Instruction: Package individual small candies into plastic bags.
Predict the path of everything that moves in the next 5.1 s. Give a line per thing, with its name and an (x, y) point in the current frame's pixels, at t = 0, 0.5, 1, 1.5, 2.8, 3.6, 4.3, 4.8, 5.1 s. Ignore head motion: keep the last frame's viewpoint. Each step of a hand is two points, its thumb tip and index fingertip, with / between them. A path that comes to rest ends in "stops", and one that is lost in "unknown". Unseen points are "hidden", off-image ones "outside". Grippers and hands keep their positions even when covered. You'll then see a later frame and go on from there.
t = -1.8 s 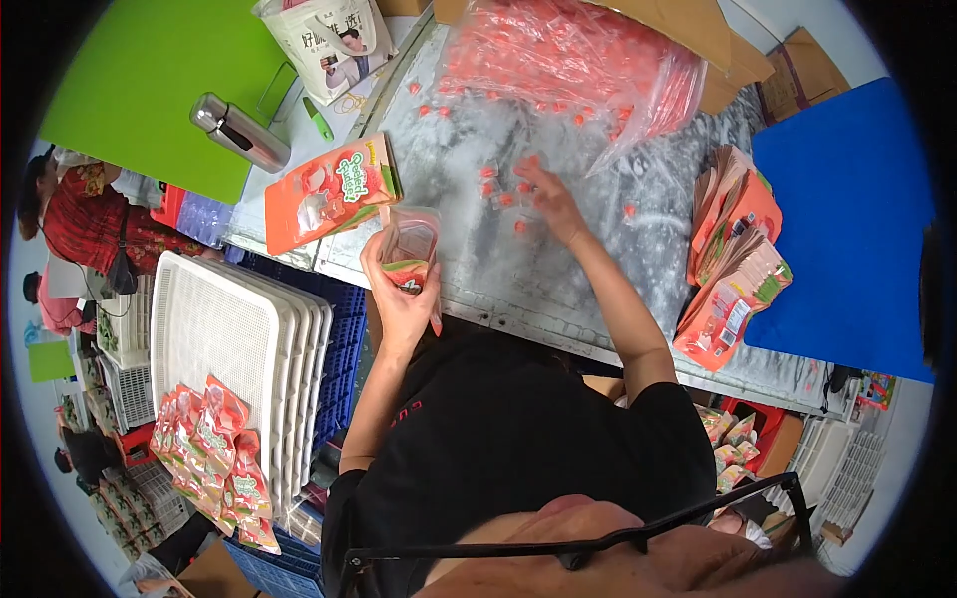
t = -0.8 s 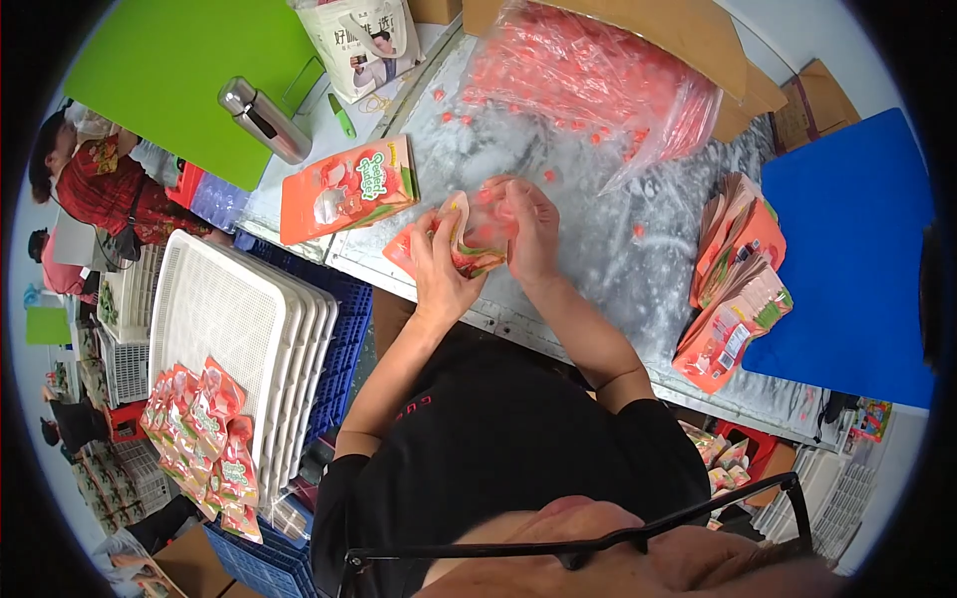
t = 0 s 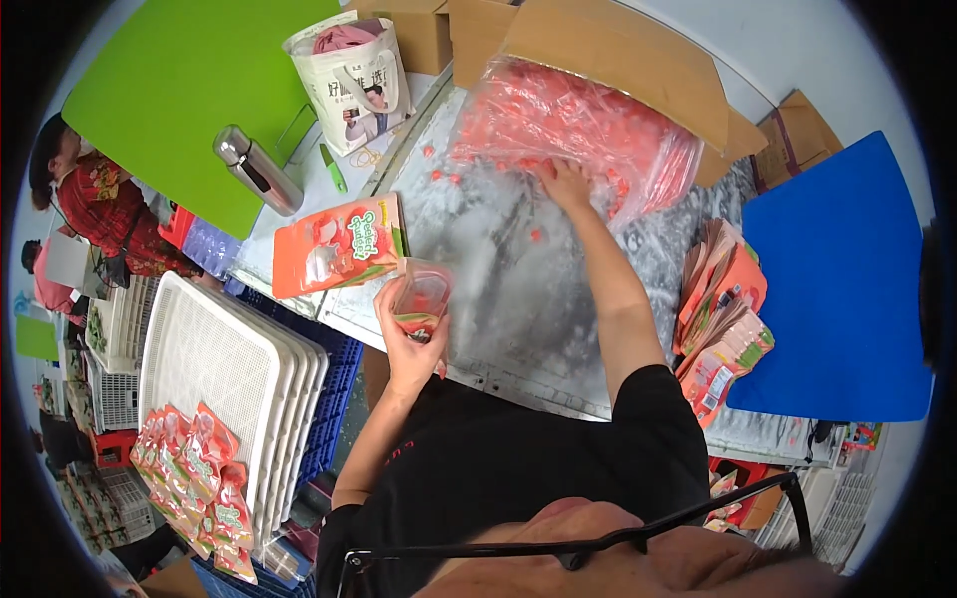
orange candy pouch: (420, 303) (416, 317) (402, 328) (413, 330) hidden (462, 325) (476, 307) (451, 324) (449, 343)
handful of red wrapped candies: hidden (525, 263) (517, 275) (521, 297) (500, 306) (536, 291) (498, 283) hidden hidden
left hand: (445, 319)/(403, 280) (440, 332)/(401, 292) (427, 342)/(386, 306) (438, 344)/(399, 306) unknown
right hand: (536, 174)/(551, 156) (554, 240)/(559, 215) (497, 298)/(499, 269) (538, 271)/(532, 253) (497, 326)/(499, 281) (514, 300)/(518, 287) (527, 261)/(494, 255) (482, 348)/(463, 329) (472, 356)/(466, 342)

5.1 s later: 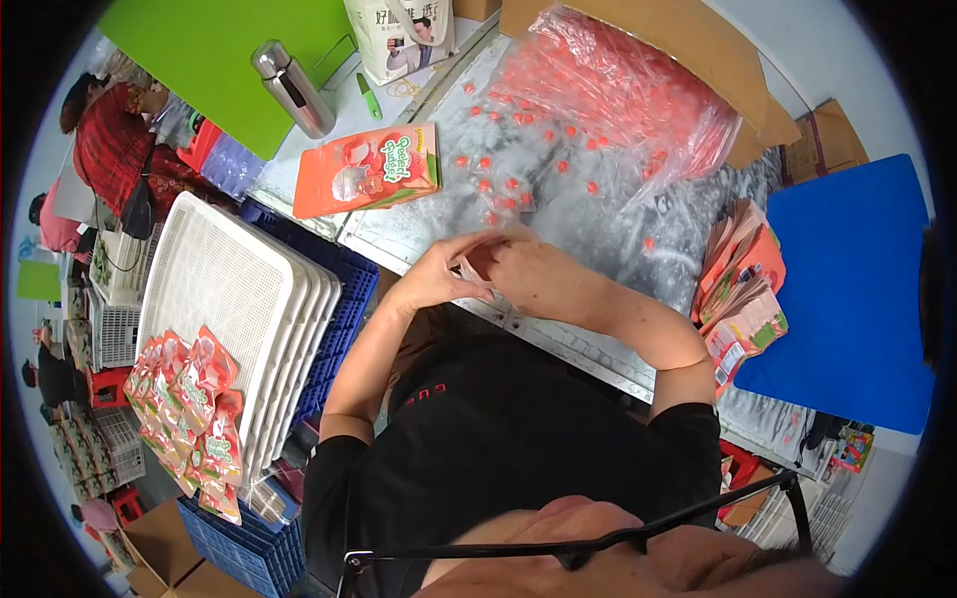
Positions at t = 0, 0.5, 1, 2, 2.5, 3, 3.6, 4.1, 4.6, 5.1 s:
orange candy pouch: (478, 269) (483, 259) (483, 276) (478, 289) (480, 285) (480, 287) (291, 272) (204, 374) stops
left hand: (491, 298)/(502, 233) (479, 257)/(483, 240) (451, 251)/(466, 249) (449, 274)/(462, 267) (448, 262)/(457, 256) (446, 263)/(461, 265) (239, 307)/(252, 276) (195, 287)/(180, 291) (440, 171)/(407, 160) (421, 173)/(413, 175)
right hand: (501, 284)/(496, 270) (514, 235)/(512, 211) (514, 240)/(514, 241) (520, 244)/(511, 243) (506, 254)/(502, 250) (495, 254)/(489, 249) (477, 214)/(468, 205) (498, 241)/(494, 242) (504, 255)/(498, 256) (705, 442)/(677, 435)

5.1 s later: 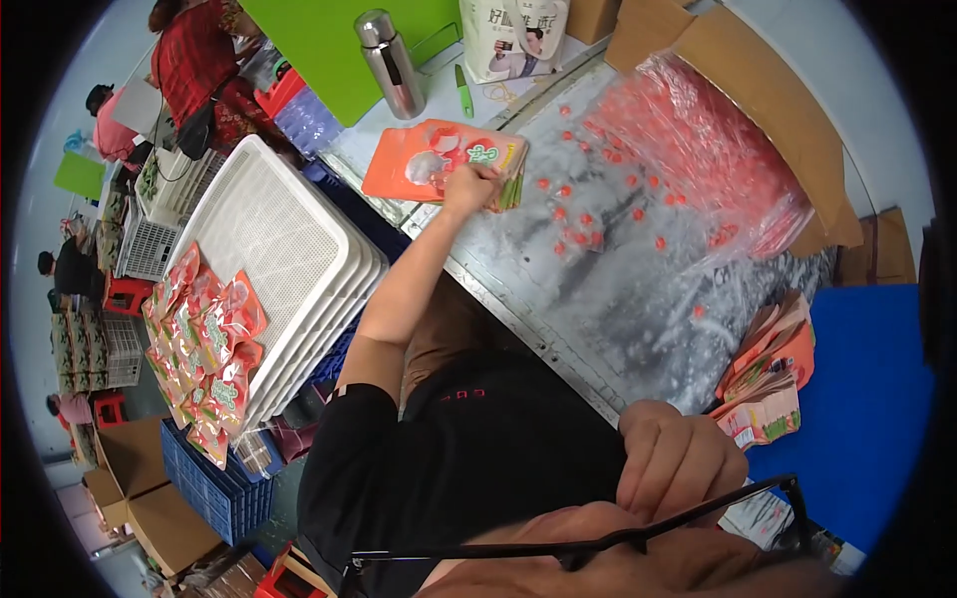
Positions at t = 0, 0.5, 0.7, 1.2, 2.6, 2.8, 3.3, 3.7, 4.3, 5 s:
orange candy pouch: (443, 163) (466, 200) (479, 240) (486, 281) (489, 289) (494, 273) (511, 272) (520, 256) (484, 261) (493, 273)
handful of red wrapped candies: (577, 230) (577, 230) (577, 230) (577, 230) (562, 245) (575, 251) (563, 249) hidden hidden hidden
left hand: (500, 182)/(490, 182) (511, 213)/(489, 208) (516, 235)/(494, 240) (522, 290)/(510, 292) (493, 312)/(502, 251) (507, 301)/(505, 240) (528, 298)/(535, 237) (529, 282)/(511, 222) (498, 284)/(465, 230) (500, 296)/(474, 238)
right hand: (710, 527)/(688, 515) (547, 310)/(553, 276) (520, 274)/(526, 242) (491, 336)/(492, 315) (548, 256)/(550, 234) (562, 249)/(567, 243) (553, 234)/(555, 229) (577, 225)/(579, 205) (541, 132)/(557, 110) (630, 246)/(621, 220)

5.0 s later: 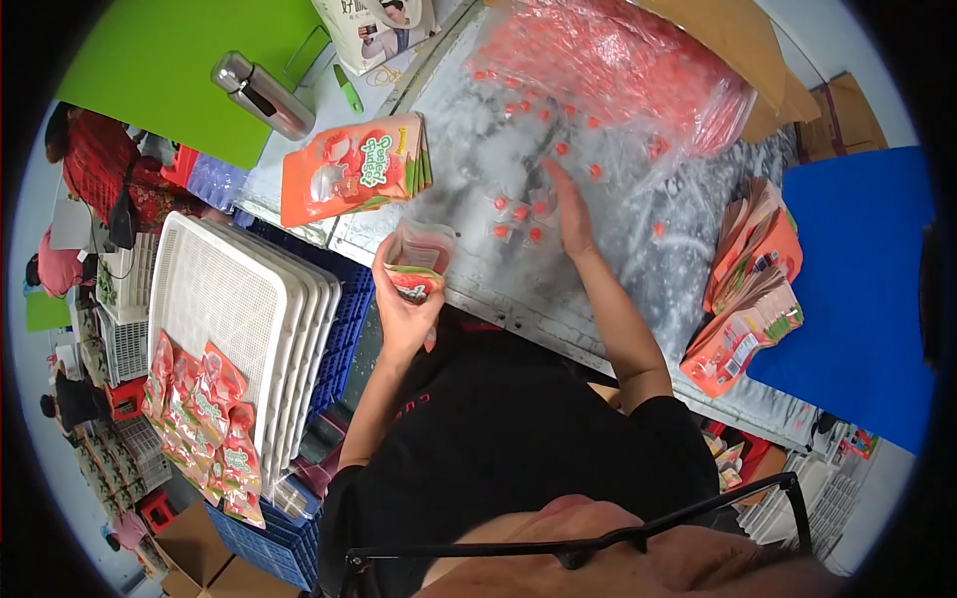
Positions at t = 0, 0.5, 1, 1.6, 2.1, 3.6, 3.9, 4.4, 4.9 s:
orange candy pouch: (419, 266) (411, 272) (407, 277) (437, 256) (442, 253) (476, 298) (475, 301) (450, 292) (446, 292)
handful of red wrapped candies: (520, 218) (520, 218) (513, 210) (538, 192) (511, 205) hidden hidden hidden hidden
handful of red wrapped candies: hidden hidden hidden hidden hidden hidden hidden (545, 108) (535, 179)
left hand: (437, 285)/(390, 237) (437, 289)/(393, 245) (447, 273)/(391, 224) (484, 263)/(448, 206) (493, 259)/(456, 202) (480, 319)/(482, 236) (465, 319)/(473, 278) (440, 316)/(434, 273) (431, 317)/(421, 279)
right hand: (560, 185)/(545, 161) (534, 199)/(538, 168) (502, 216)/(501, 199) (538, 159)/(530, 168) (518, 186)/(503, 180) (517, 302)/(497, 299) (499, 316)/(481, 309) (518, 128)/(545, 93) (544, 187)/(548, 155)

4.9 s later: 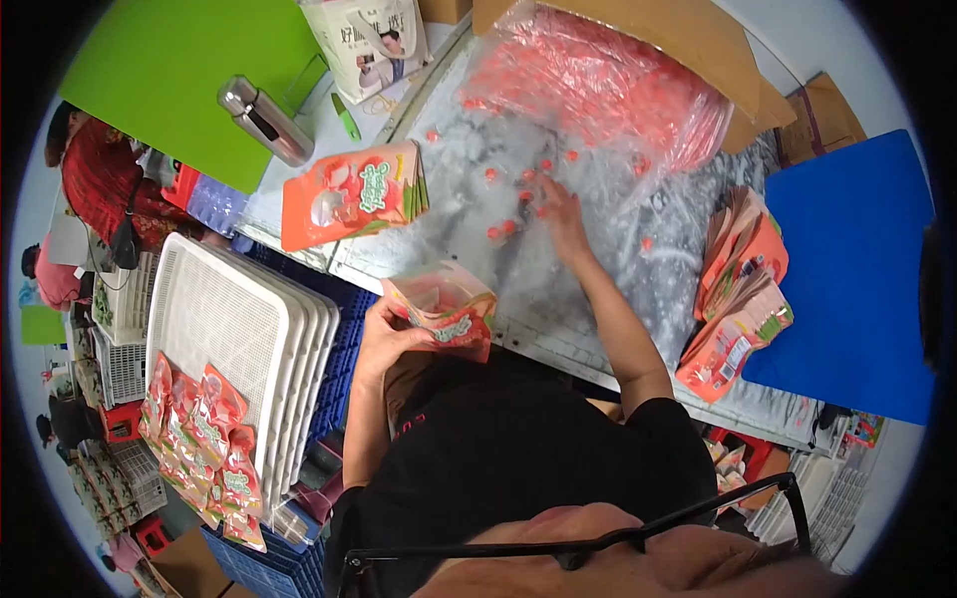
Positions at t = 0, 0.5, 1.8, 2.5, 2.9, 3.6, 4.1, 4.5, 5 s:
orange candy pouch: (446, 311) (418, 322) (400, 321) (444, 286) (459, 280) (455, 272) (466, 270) (462, 292) (450, 282)
handful of red wrapped candies: (526, 202) (529, 231) hidden hidden hidden hidden hidden hidden hidden
left hand: (432, 336)/(420, 300) (408, 344)/(393, 308) (410, 321)/(396, 296) (460, 274)/(447, 248) (472, 262)/(460, 249) (449, 251)/(457, 246) (451, 248)/(461, 238) (450, 250)/(462, 245) (440, 251)/(459, 249)
right hand: (535, 209)/(538, 178) (526, 232)/(522, 208) (483, 248)/(477, 227) (524, 145)/(503, 148) (509, 156)/(495, 164) (466, 197)/(462, 200) (473, 194)/(479, 198) (451, 227)/(458, 230) (450, 216)/(463, 216)

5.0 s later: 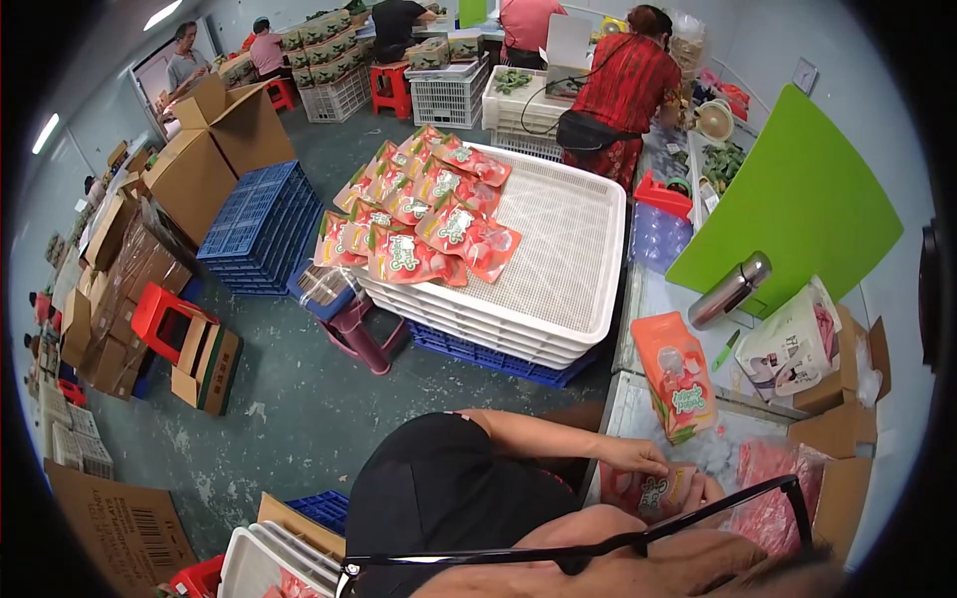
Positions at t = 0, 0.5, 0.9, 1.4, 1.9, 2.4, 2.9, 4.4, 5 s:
orange candy pouch: (649, 487) (641, 480) (649, 488) (626, 480) (616, 495) (614, 500) (611, 491) (627, 500) (636, 490)
left hand: (665, 473)/(660, 483) (664, 464)/(656, 475) (674, 300)/(656, 268) (625, 500)/(642, 493) (625, 504)/(622, 502) (629, 504)/(628, 501) (640, 492)/(643, 490) (659, 462)/(654, 487) (663, 450)/(662, 476)
right hand: (698, 478)/(694, 484) (656, 503)/(664, 497) (671, 506)/(667, 493) (648, 506)/(649, 490) (633, 512)/(636, 508) (623, 523)/(632, 514) (633, 519)/(644, 507) (667, 505)/(670, 498) (682, 504)/(685, 492)

